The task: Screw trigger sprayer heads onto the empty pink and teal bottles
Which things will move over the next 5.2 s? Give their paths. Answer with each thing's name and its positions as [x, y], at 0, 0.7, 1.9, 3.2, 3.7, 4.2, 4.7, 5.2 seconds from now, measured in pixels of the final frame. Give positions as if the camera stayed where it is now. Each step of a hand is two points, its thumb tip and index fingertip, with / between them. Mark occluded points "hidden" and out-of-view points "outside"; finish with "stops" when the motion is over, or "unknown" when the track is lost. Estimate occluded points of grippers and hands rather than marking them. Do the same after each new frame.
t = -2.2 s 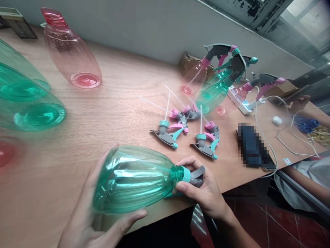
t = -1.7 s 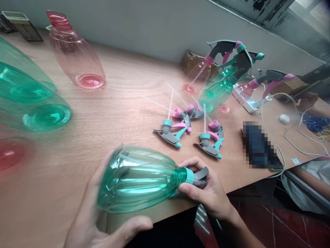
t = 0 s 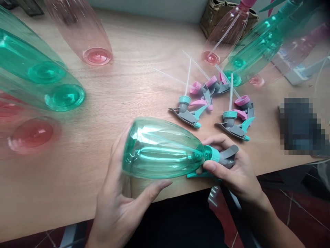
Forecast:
translucent teal bottle: [162, 149] [164, 152] [169, 144] [166, 146] [168, 144] [165, 149] [167, 149] [167, 145]
left hand: [166, 173]/[132, 127] [162, 170]/[129, 129] [155, 174]/[129, 137] [164, 178]/[132, 138] [161, 171]/[134, 134] [155, 171]/[132, 140] [160, 181]/[133, 137] [149, 167]/[134, 132]
right hand: [199, 162]/[202, 148] [201, 164]/[205, 151] [204, 163]/[205, 150] [204, 163]/[203, 153] [204, 164]/[204, 154] [197, 170]/[198, 157] [202, 167]/[202, 154] [201, 168]/[201, 154]

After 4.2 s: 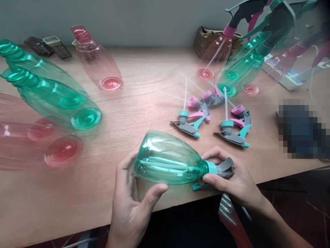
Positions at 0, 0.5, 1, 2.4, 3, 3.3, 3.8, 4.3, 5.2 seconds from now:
left hand: [161, 178]/[141, 152] [166, 187]/[142, 150] [156, 175]/[143, 145] [160, 179]/[144, 146] [161, 177]/[145, 145] [162, 176]/[146, 144] [161, 178]/[145, 146] [162, 177]/[145, 144] [161, 179]/[141, 145]
right hand: [199, 177]/[200, 165] [203, 174]/[203, 162] stops

